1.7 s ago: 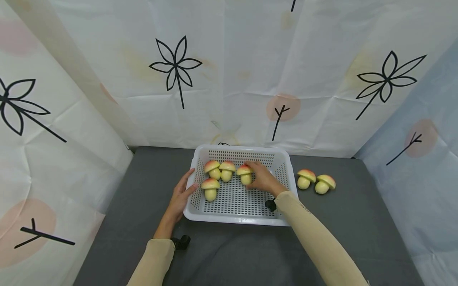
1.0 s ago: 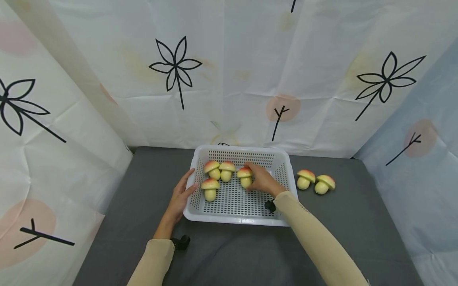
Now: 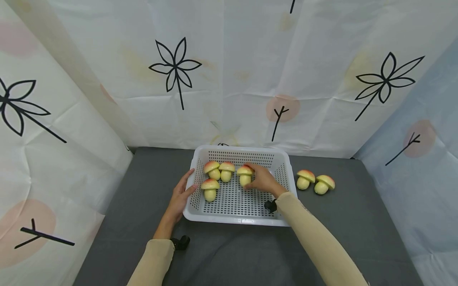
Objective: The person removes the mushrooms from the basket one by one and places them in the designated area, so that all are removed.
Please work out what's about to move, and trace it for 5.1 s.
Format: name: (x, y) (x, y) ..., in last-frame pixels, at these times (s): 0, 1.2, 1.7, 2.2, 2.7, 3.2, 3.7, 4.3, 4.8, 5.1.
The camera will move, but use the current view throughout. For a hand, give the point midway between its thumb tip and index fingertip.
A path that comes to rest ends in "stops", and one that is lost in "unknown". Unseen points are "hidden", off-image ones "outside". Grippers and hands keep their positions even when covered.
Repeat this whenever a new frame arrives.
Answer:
yellow toy mushroom with red-tinted cap: (245, 175) (260, 166) (270, 165) (285, 163) (303, 162) (319, 164) (331, 168) (341, 175) (345, 181) (346, 184)
right hand: (243, 176) (258, 168) (269, 166) (285, 164) (303, 162) (319, 165) (331, 168) (341, 174) (346, 180) (347, 184)

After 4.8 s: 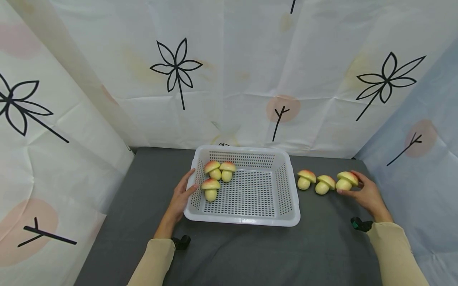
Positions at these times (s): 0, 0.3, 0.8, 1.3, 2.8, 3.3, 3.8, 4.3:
yellow toy mushroom with red-tinted cap: (346, 181) (347, 184) (343, 188) (339, 187) stops
right hand: (347, 180) (348, 184) (344, 189) (340, 187) (342, 181) (339, 174) (328, 169) (310, 167)

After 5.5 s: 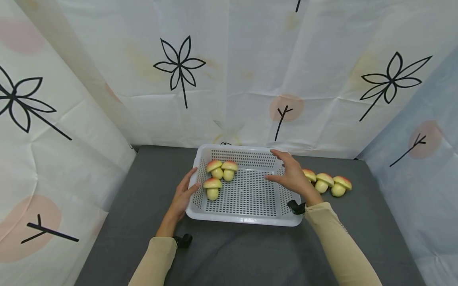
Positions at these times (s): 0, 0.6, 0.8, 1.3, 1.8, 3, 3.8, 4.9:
right hand: (267, 164) (246, 167) (241, 168) (232, 170) (229, 170) (226, 175) (225, 174) (229, 171)

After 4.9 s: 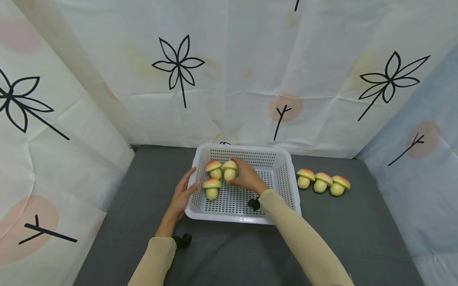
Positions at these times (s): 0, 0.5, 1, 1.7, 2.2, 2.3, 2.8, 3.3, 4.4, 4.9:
yellow toy mushroom with red-tinted cap: (230, 170) (236, 167) (243, 167) (266, 167) (287, 167) (291, 167) (307, 174) (311, 186) (308, 199) (308, 198)
right hand: (228, 171) (234, 168) (241, 169) (264, 169) (286, 169) (290, 169) (307, 175) (310, 187) (306, 200) (306, 199)

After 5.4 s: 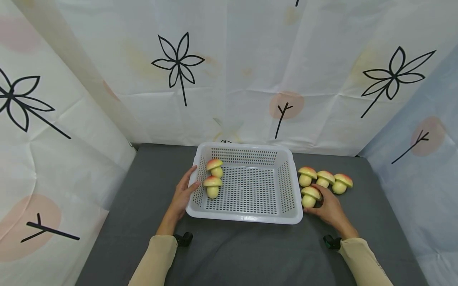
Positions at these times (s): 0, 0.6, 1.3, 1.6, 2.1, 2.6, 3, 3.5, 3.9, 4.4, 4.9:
right hand: (309, 198) (309, 197) (308, 198) (307, 198) (308, 197) (314, 189) (313, 181) (300, 174) (281, 173) (256, 172) (236, 172)

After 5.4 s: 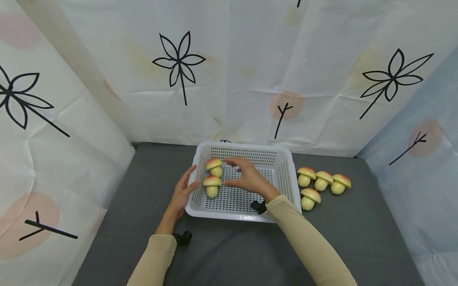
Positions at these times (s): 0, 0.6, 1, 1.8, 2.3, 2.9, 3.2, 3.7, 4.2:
right hand: (222, 173) (216, 177) (212, 180) (211, 182) (210, 187) (209, 191) (209, 191) (209, 186) (214, 181)

